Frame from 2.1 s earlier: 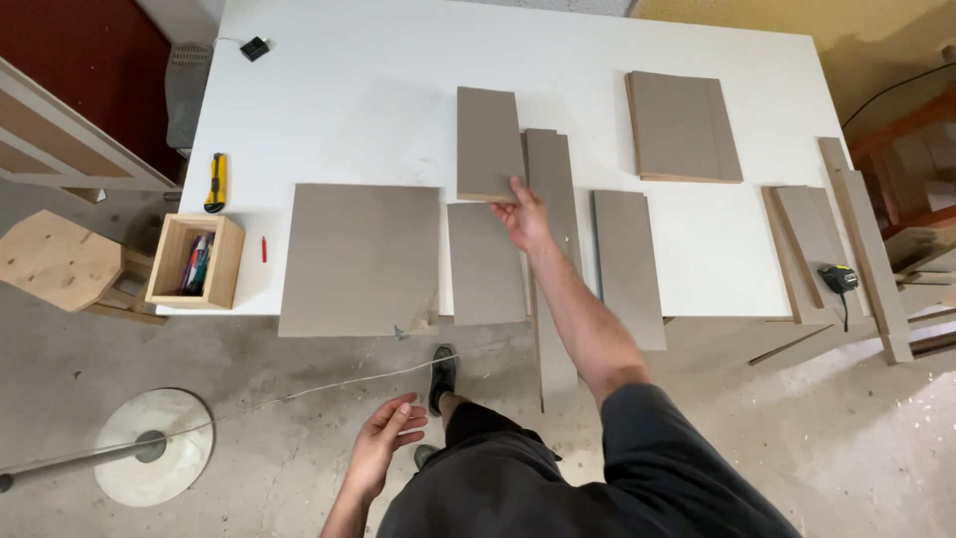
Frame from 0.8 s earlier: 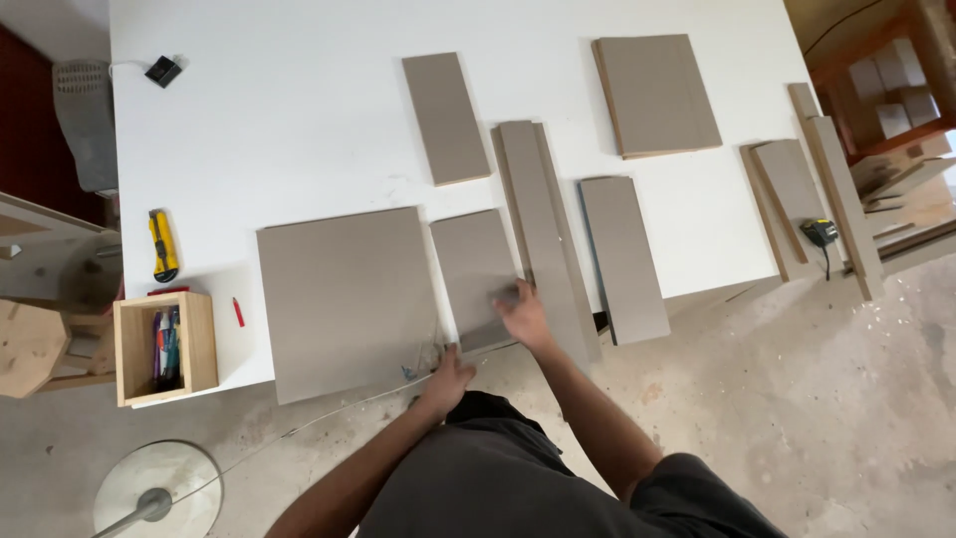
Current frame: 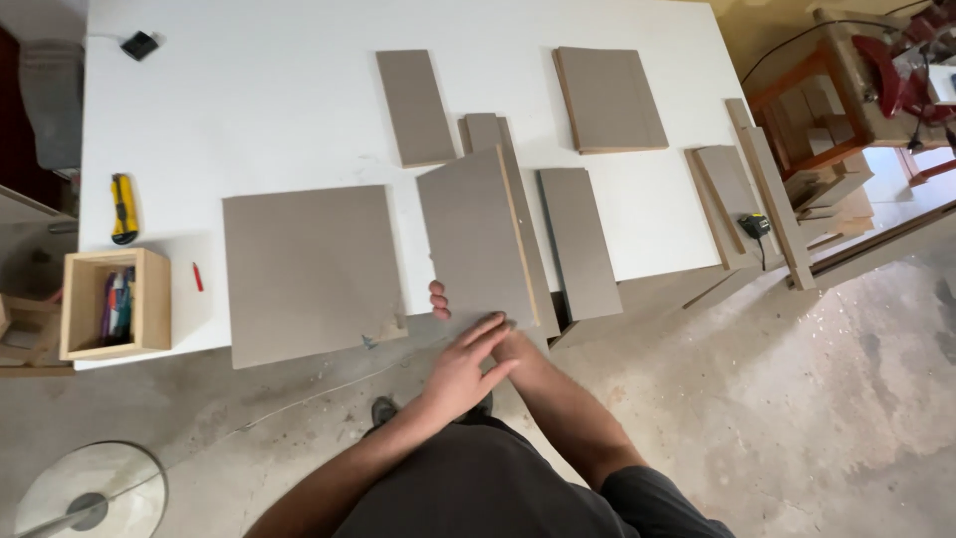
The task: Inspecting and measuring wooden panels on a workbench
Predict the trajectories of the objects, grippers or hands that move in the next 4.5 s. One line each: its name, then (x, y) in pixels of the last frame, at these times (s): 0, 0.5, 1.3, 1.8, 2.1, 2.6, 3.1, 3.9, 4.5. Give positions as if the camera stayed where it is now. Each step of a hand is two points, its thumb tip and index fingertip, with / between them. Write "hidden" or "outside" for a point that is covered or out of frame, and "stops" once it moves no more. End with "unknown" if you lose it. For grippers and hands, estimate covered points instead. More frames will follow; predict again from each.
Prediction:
wider glossy grey panel: (475, 242) (495, 214) (490, 210) (472, 206) (461, 207) (466, 217) (421, 116) stops
left hand: (513, 356)/(507, 323) (560, 348)/(551, 327) (590, 334)/(583, 330) (583, 322)/(578, 318) (575, 318)/(567, 315) (446, 311)/(440, 309) (385, 312)/(386, 315) (403, 304)/(405, 309) (546, 322)/(538, 320)
right hand: (465, 254)/(436, 282) (479, 270)/(461, 299) (497, 273)/(466, 276) (494, 287)/(468, 275) (495, 290)/(474, 275) (491, 236)/(496, 231) (448, 116)/(459, 111) (440, 177)/(454, 162) (610, 311)/(624, 305)

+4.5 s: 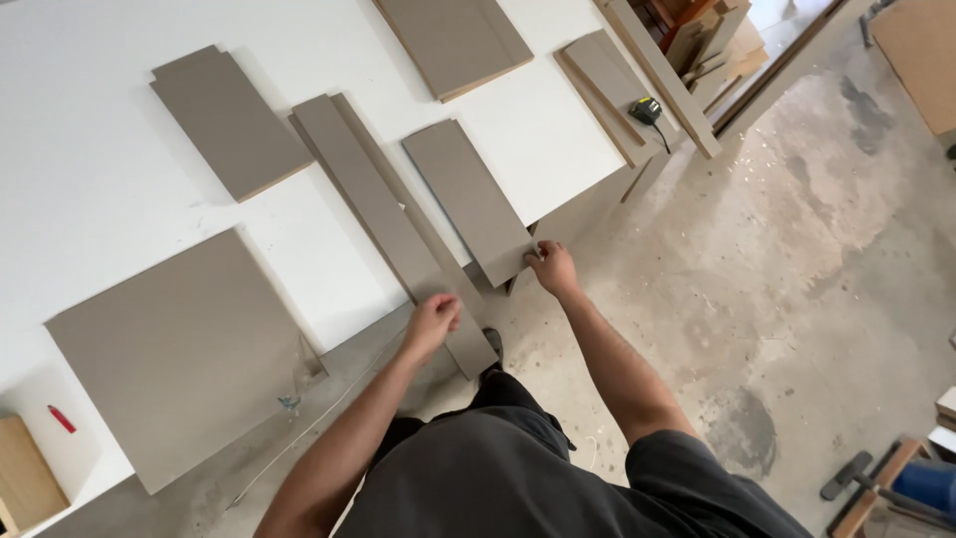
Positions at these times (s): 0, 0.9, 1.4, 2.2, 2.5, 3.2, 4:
grey panel with blue edge: (472, 202) (475, 184) (447, 167) (490, 205) (495, 213) (486, 234) (483, 229)
left hand: (458, 305)/(454, 302) (490, 218)/(476, 240) (527, 208)/(468, 183) (493, 181)/(468, 174) (495, 175)/(473, 167) (491, 230)/(470, 236) (493, 239)/(472, 256)
right hand: (526, 260)/(539, 247) (531, 221)/(529, 218) (521, 208)/(522, 173) (547, 194)/(542, 155) (551, 197)/(549, 158) (550, 101)/(551, 78) (541, 109)/(542, 101)

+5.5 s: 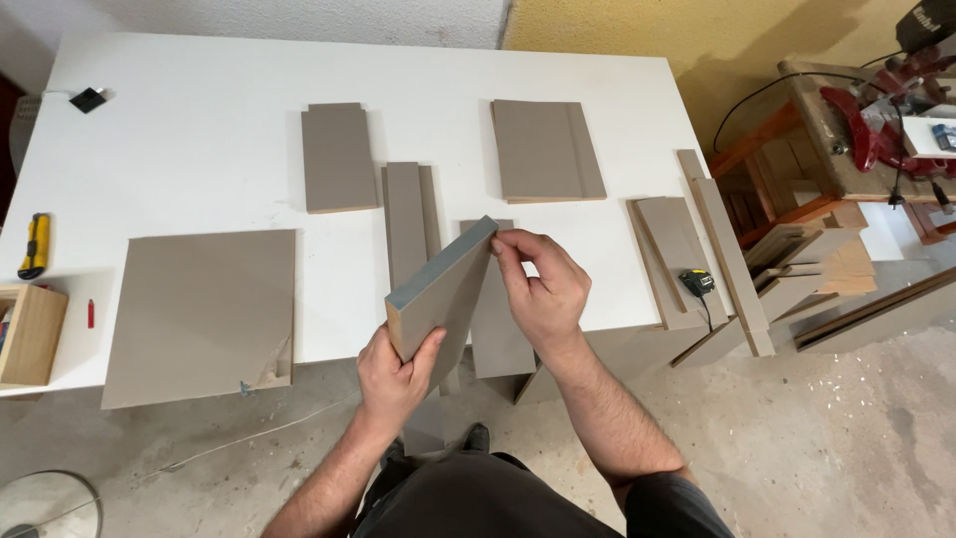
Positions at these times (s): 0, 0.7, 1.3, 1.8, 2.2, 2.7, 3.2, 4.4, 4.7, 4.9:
grey panel with blue edge: (444, 306) (449, 296) (444, 298) (452, 321) (463, 313) (473, 313) (477, 318) (312, 234) (335, 157) (334, 163)
left hand: (440, 333)/(414, 336) (449, 328)/(425, 335) (447, 327)/(420, 332) (433, 309)/(423, 302) (445, 297)/(436, 294) (453, 291)/(446, 291) (460, 293)/(453, 293) (190, 305)/(225, 316) (190, 369)/(226, 383) (194, 364)/(228, 381)
right hand: (501, 239)/(503, 233) (505, 217)/(501, 217) (503, 222)/(495, 224) (480, 245)/(489, 217) (486, 230)/(492, 203) (492, 227)/(494, 204) (494, 234)/(498, 197) (318, 276)/(358, 283) (338, 189)/(371, 200) (341, 187)/(354, 202)

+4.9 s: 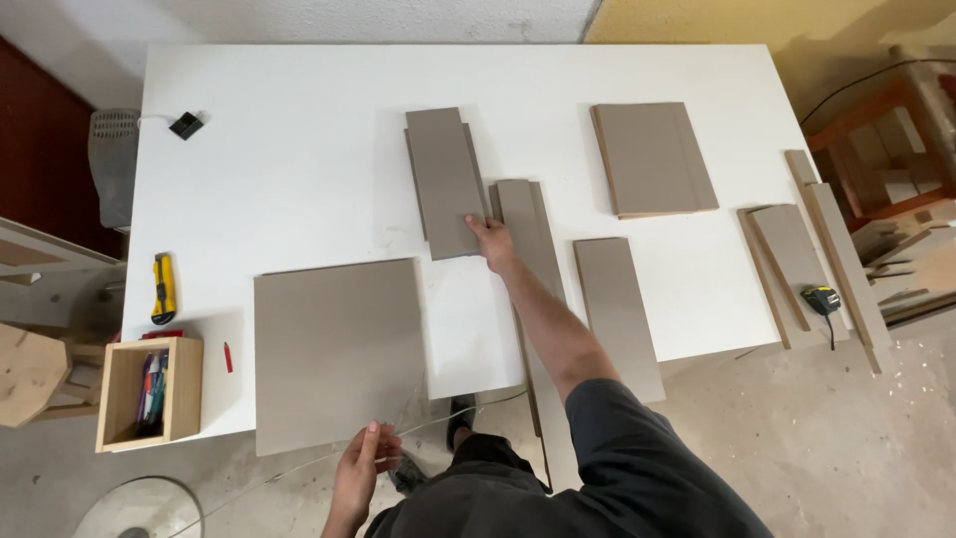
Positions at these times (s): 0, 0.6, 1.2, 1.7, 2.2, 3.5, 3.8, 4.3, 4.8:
grey panel with bare wood edges: (617, 317) (617, 317) (622, 322) (649, 305) (709, 299) (760, 381) (757, 391) (723, 386) (722, 401)
left hand: (371, 420)/(397, 430) (444, 405)/(446, 415) (590, 434)/(575, 432) (660, 339)/(612, 324) (708, 313)/(753, 345) (807, 364)/(769, 354) (778, 374)/(743, 366) (713, 416)/(686, 423) (717, 442)/(681, 442)
right hand: (466, 214)/(471, 224) (515, 338)/(520, 329) (643, 375)/(650, 374) (682, 400)/(683, 384) (736, 454)/(743, 436) (850, 343)/(867, 313) (899, 304)/(939, 280) (844, 331)/(850, 331) (827, 336)/(826, 347)

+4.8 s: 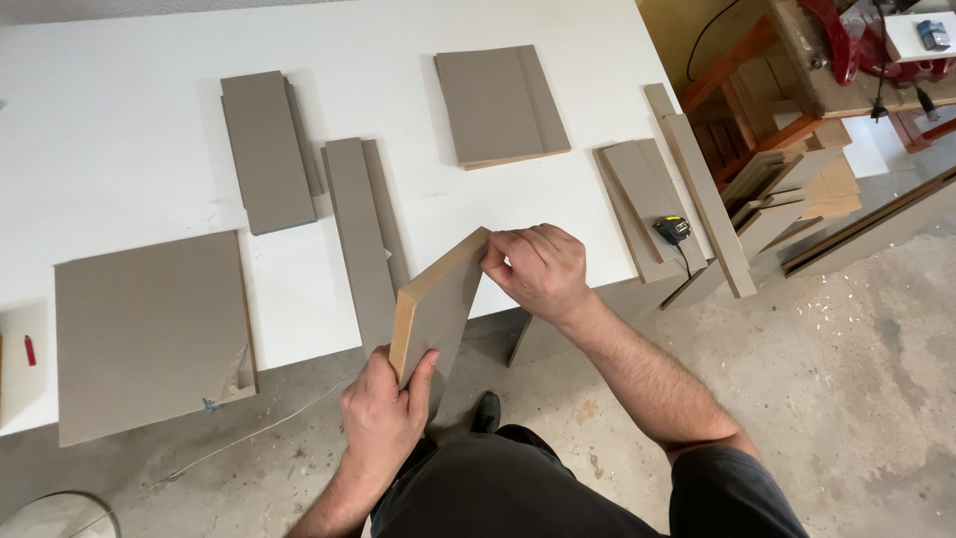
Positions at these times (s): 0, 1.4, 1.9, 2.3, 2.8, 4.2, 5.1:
grey panel with bare wood edges: (439, 317) (413, 299) (439, 304) (331, 331) (220, 155) (267, 167) (267, 167)
long narrow grey strip: (367, 272) (367, 272) (367, 272) (367, 272) (367, 272) (319, 259) (420, 320)
left hand: (435, 360)/(398, 364) (408, 327)/(381, 303) (414, 286)/(393, 284) (261, 279)/(260, 290) (245, 396)/(283, 395) (408, 374)/(360, 365) (383, 440)/(395, 393)
right hand: (508, 232)/(500, 242) (432, 235)/(451, 186) (453, 221)/(481, 157) (420, 355)/(417, 352) (295, 207)/(311, 219) (415, 360)/(433, 348) (462, 257)/(423, 245)

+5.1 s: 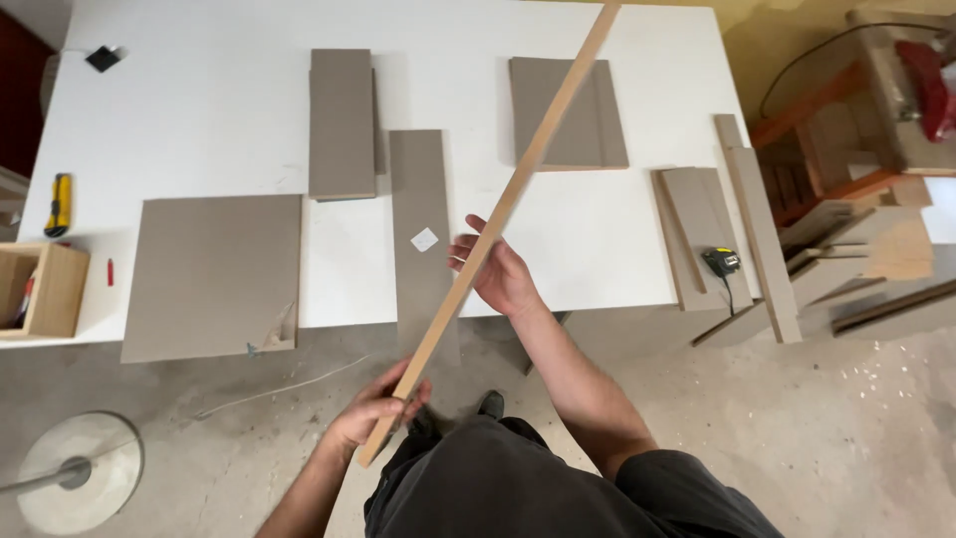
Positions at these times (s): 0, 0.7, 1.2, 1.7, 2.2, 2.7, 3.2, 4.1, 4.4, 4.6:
long narrow grey strip: (490, 235) (541, 250) (515, 268) (577, 215) (593, 212) (485, 225) (251, 101) (274, 64) (266, 70) (267, 76)
left hand: (404, 399)/(421, 360) (466, 374)/(477, 349) (495, 352)/(502, 337) (506, 384)/(484, 338) (470, 342)/(499, 339) (479, 379)/(468, 373) (297, 232)/(300, 215) (290, 171)/(281, 161) (281, 179)/(277, 176) (343, 262)/(345, 267)
right hand: (507, 239)/(471, 223) (580, 209)/(560, 205) (523, 194)/(508, 202) (627, 121)/(601, 125) (662, 112)/(636, 112) (487, 175)/(481, 182) (336, 158)/(332, 177) (347, 301)/(354, 310) (409, 298)/(419, 297) (446, 304)/(465, 305)

